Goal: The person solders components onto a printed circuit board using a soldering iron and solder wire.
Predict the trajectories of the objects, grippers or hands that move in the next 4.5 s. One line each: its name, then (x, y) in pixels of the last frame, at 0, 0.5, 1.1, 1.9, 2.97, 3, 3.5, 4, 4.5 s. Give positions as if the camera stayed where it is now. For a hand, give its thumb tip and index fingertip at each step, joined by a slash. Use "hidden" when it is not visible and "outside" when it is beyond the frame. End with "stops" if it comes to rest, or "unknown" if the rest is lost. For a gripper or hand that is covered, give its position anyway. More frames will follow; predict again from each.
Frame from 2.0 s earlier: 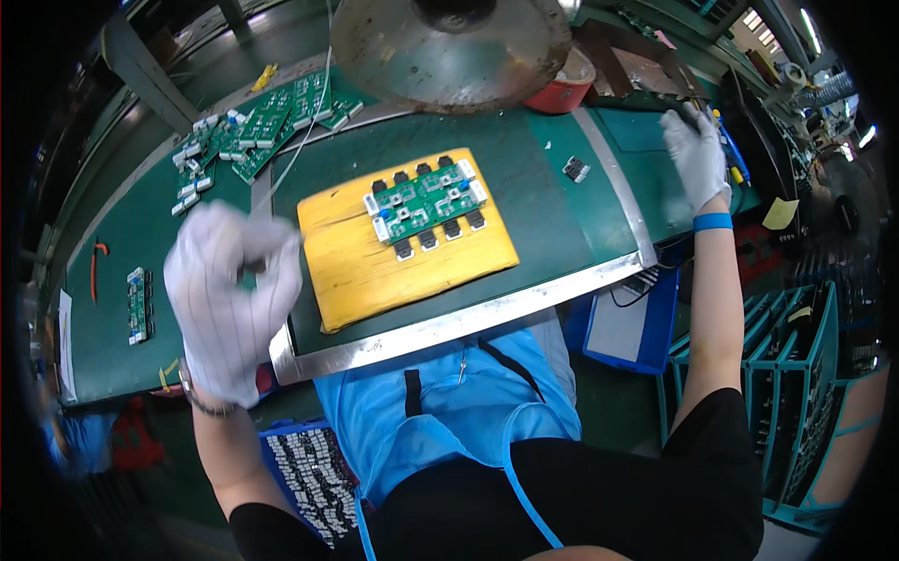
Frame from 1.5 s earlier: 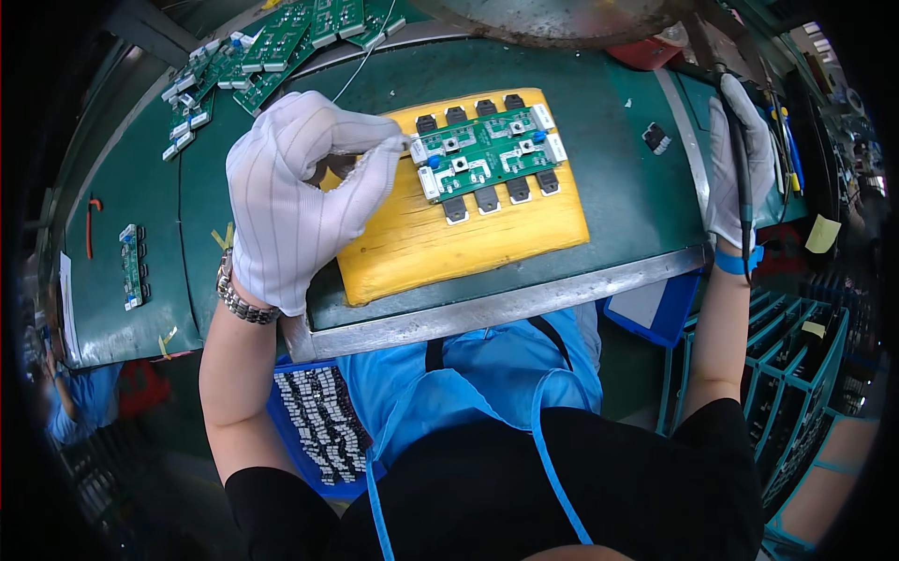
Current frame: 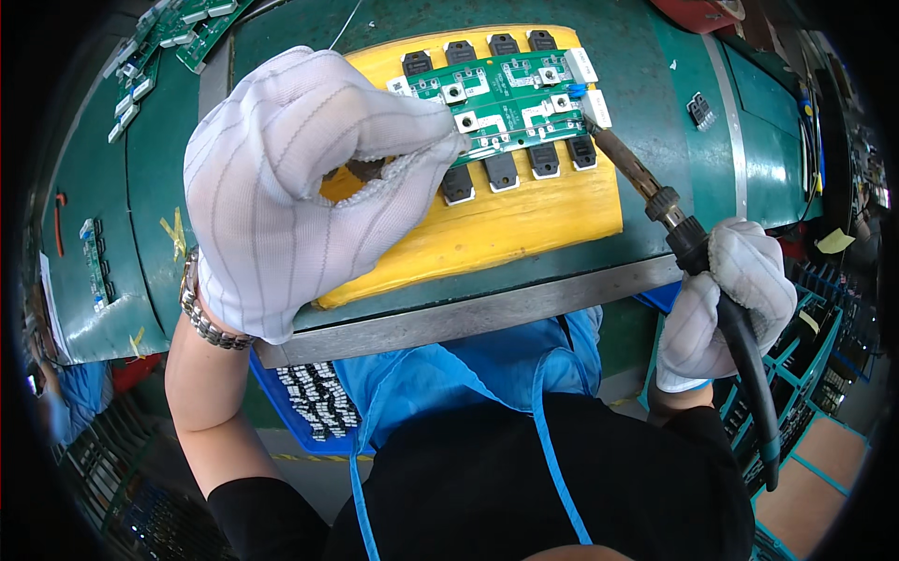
black-handled soldering iron: (684, 237) (680, 237) (697, 242) (704, 228) (699, 243) (714, 250) (692, 226) (702, 229) (687, 226)
thin solder wire: (492, 136) (491, 129) (506, 130) (504, 132) (496, 106) (491, 106) (498, 134) (465, 95) (476, 131)
left hand: (402, 136)/(420, 130) (426, 145)/(440, 131) (431, 151)/(445, 128) (417, 142)/(440, 122) (425, 126)/(449, 111) (422, 117)/(444, 104) (415, 136)/(437, 119) (379, 99)/(409, 81) (384, 124)/(416, 108)
right hand: (677, 277)/(694, 250) (668, 274)/(695, 246) (692, 278)/(710, 259) (713, 254)/(734, 221) (689, 282)/(701, 247) (697, 289)/(709, 252) (699, 253)/(719, 220) (714, 256)/(728, 224) (696, 247)/(717, 215)

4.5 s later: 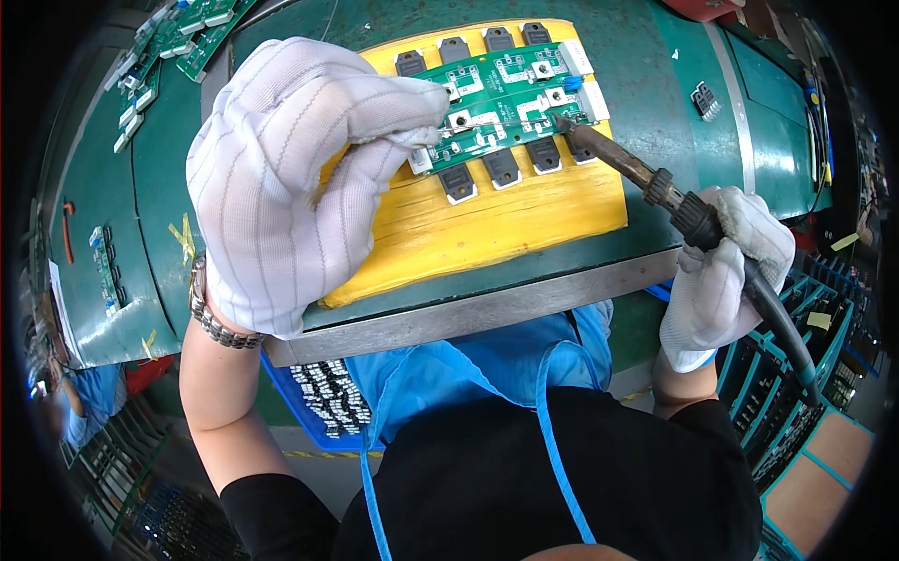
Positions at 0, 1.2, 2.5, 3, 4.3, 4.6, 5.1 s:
black-handled soldering iron: (692, 217) (696, 216) (697, 221) (612, 178) (694, 215) stops
thin solder wire: (471, 128) (396, 45) (468, 122) (367, 57) (468, 106) (485, 124) (479, 111)
yellow work pad: (468, 178) (468, 178) (468, 178) (441, 155) (462, 174) stops
green circuit board with transistors: (501, 97) (501, 97) (501, 97) (482, 101) (502, 96) stops
left hand: (379, 125)/(409, 108) (454, 238)/(488, 212) (389, 128)/(417, 112) (421, 223)/(472, 217) (392, 111)/(412, 85) (403, 123)/(426, 100) (406, 115)/(435, 93)
right hand: (702, 239)/(723, 205) (703, 231)/(722, 196) (704, 244)/(719, 207) (576, 246)/(559, 221) (734, 223)/(725, 189) (703, 225)/(737, 190) (689, 214)/(722, 187)

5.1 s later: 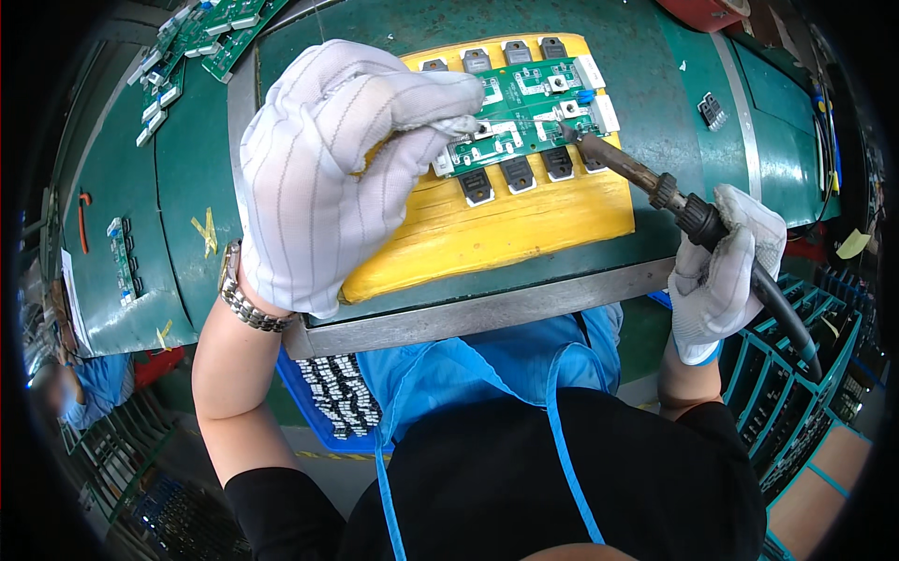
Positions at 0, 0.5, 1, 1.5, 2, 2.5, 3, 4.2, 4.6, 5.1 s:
black-handled soldering iron: (697, 219) (683, 222) (683, 223) (681, 228) (667, 224) (672, 226) (657, 222) (698, 230) (643, 232) (636, 230)
thin solder wire: (497, 122) (507, 139) (479, 116) (478, 140) (487, 146) (486, 145) (487, 151) (442, 105) (470, 154) (472, 157)
left hand: (428, 124)/(456, 104) (431, 137)/(465, 114) (402, 107)/(422, 93) (410, 133)/(423, 114) (414, 138)/(436, 122) (414, 144)/(438, 123) (433, 147)/(465, 126) (373, 118)/(412, 73) (411, 158)/(434, 126) (415, 161)/(444, 134)
right hand: (696, 223)/(726, 197) (703, 234)/(708, 204) (706, 231)/(705, 204) (696, 244)/(696, 209) (690, 242)/(696, 203) (693, 248)/(692, 197) (676, 248)/(667, 196) (712, 283)/(671, 213) (669, 287)/(657, 190) (658, 289)/(651, 195)

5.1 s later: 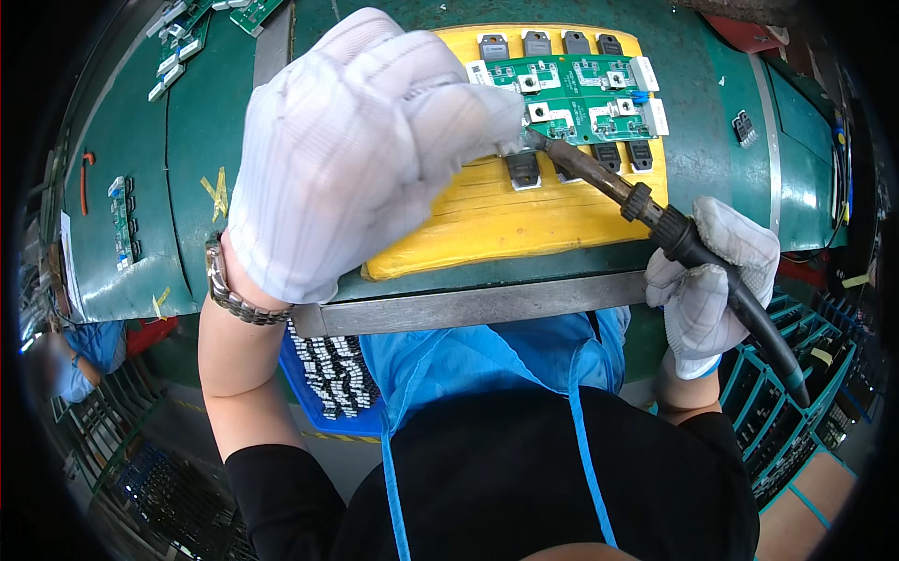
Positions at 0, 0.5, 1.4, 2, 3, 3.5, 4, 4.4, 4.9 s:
black-handled soldering iron: (673, 231) (671, 231) (666, 237) (662, 235) (653, 239) (645, 232) (680, 240) (737, 216) (674, 169)
thin solder wire: (523, 137) (411, 77) (495, 129) (502, 141) (417, 18) outside outside outside (291, 6)
yellow work pad: (513, 164) (513, 164) (513, 164) (513, 164) (513, 164) (513, 164) (513, 164) (515, 150) (501, 137)
left hand: (461, 134)/(497, 110) (399, 208)/(442, 205) (424, 101)/(456, 85) (454, 142)/(496, 128) (437, 157)/(493, 150) (472, 134)/(513, 132) (412, 47)/(407, 1) (406, 21)/outside (405, 36)/(396, 24)
right hand: (692, 291)/(687, 200) (677, 275)/(679, 203) (665, 313)/(666, 195) (640, 341)/(663, 200) (631, 350)/(648, 227) (632, 327)/(645, 213) (652, 362)/(651, 227) (751, 270)/(757, 187) (615, 227)/(642, 197)

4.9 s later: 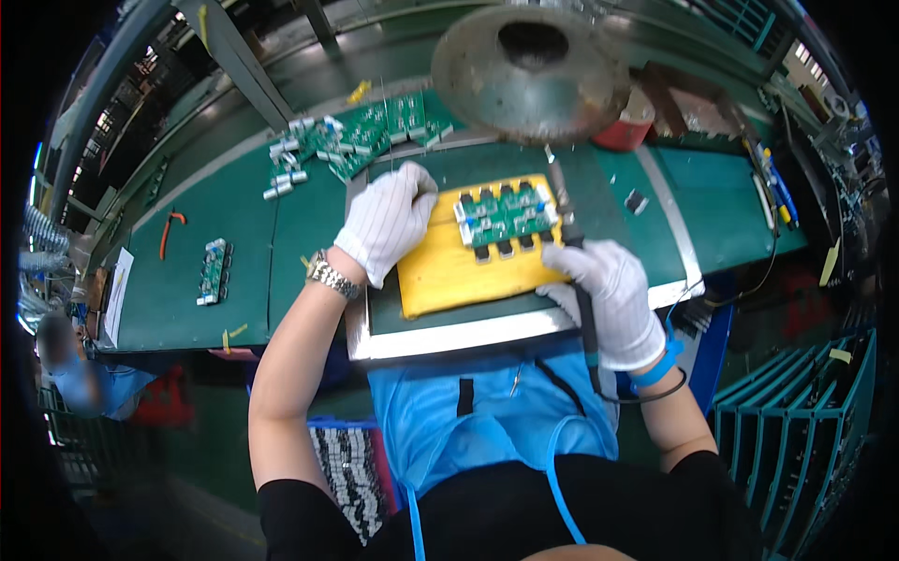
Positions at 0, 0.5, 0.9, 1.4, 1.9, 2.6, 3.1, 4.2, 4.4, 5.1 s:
black-handled soldering iron: (572, 238) (541, 208) (597, 231) (603, 249) (630, 226) (614, 235) (557, 284) (570, 214) (570, 215) (578, 217)
thin solder wire: (368, 168) (368, 168) (368, 168) (368, 168) hidden hidden (444, 236) (475, 330) (459, 309) (417, 255)
yellow work pad: (478, 247) (451, 241) (498, 257) (500, 262) (510, 250) (500, 245) stops
green circuit board with transistors: (506, 217) (471, 198) (491, 210) (484, 215) (476, 231) (484, 257) stops
left hand: (427, 196)/(423, 189) (384, 212)/(377, 211) (402, 294)/(403, 284) (416, 189)/(430, 174) (371, 258)/(387, 247) (421, 341)/(437, 334) (489, 353)/(508, 338) (472, 337)/(459, 324) (478, 347)/(463, 329) (518, 355)/(503, 341)
right hand: (553, 290)/(551, 255) (548, 237)/(524, 210) (577, 275)/(581, 249) (571, 314)/(582, 273) (612, 270)/(609, 239) (569, 293)/(598, 249) (532, 334)/(522, 315) (535, 283)/(554, 224) (534, 287)/(552, 228) (556, 267)/(566, 231)

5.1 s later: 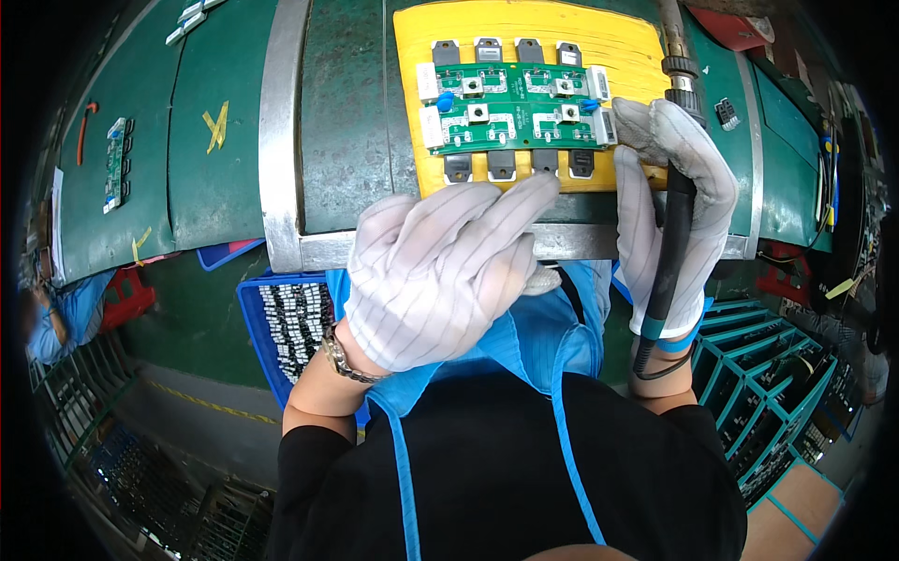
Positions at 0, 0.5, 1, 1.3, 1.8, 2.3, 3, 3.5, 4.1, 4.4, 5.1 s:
black-handled soldering iron: (683, 107) (681, 107) (741, 154) (716, 165) (681, 122) (699, 135) (689, 138) (686, 128) (691, 130) (697, 128) (629, 222)
thin solder wire: (385, 98) (345, 109) (428, 213) (436, 246) (289, 125) (262, 90) (386, 48) (374, 42) (402, 39) (398, 47) (402, 208)
left hand: (530, 271)/(515, 251) (506, 265)/(502, 244) (394, 215)/(367, 204) (443, 236)/(422, 215) (463, 229)/(448, 211) (480, 268)/(458, 244) (532, 264)/(515, 257) (533, 255)/(532, 242) (555, 249)/(558, 238) (551, 237)/(568, 213) (388, 266)/(395, 243)
right hand: (618, 158)/(663, 121) (592, 170)/(656, 118) (775, 241)/(758, 129) (759, 209)/(737, 141) (670, 167)/(688, 127) (690, 183)/(702, 138) (650, 174)/(678, 135) (646, 160)/(678, 119) (654, 162)/(681, 121) (676, 163)/(702, 125) (613, 242)/(644, 201)

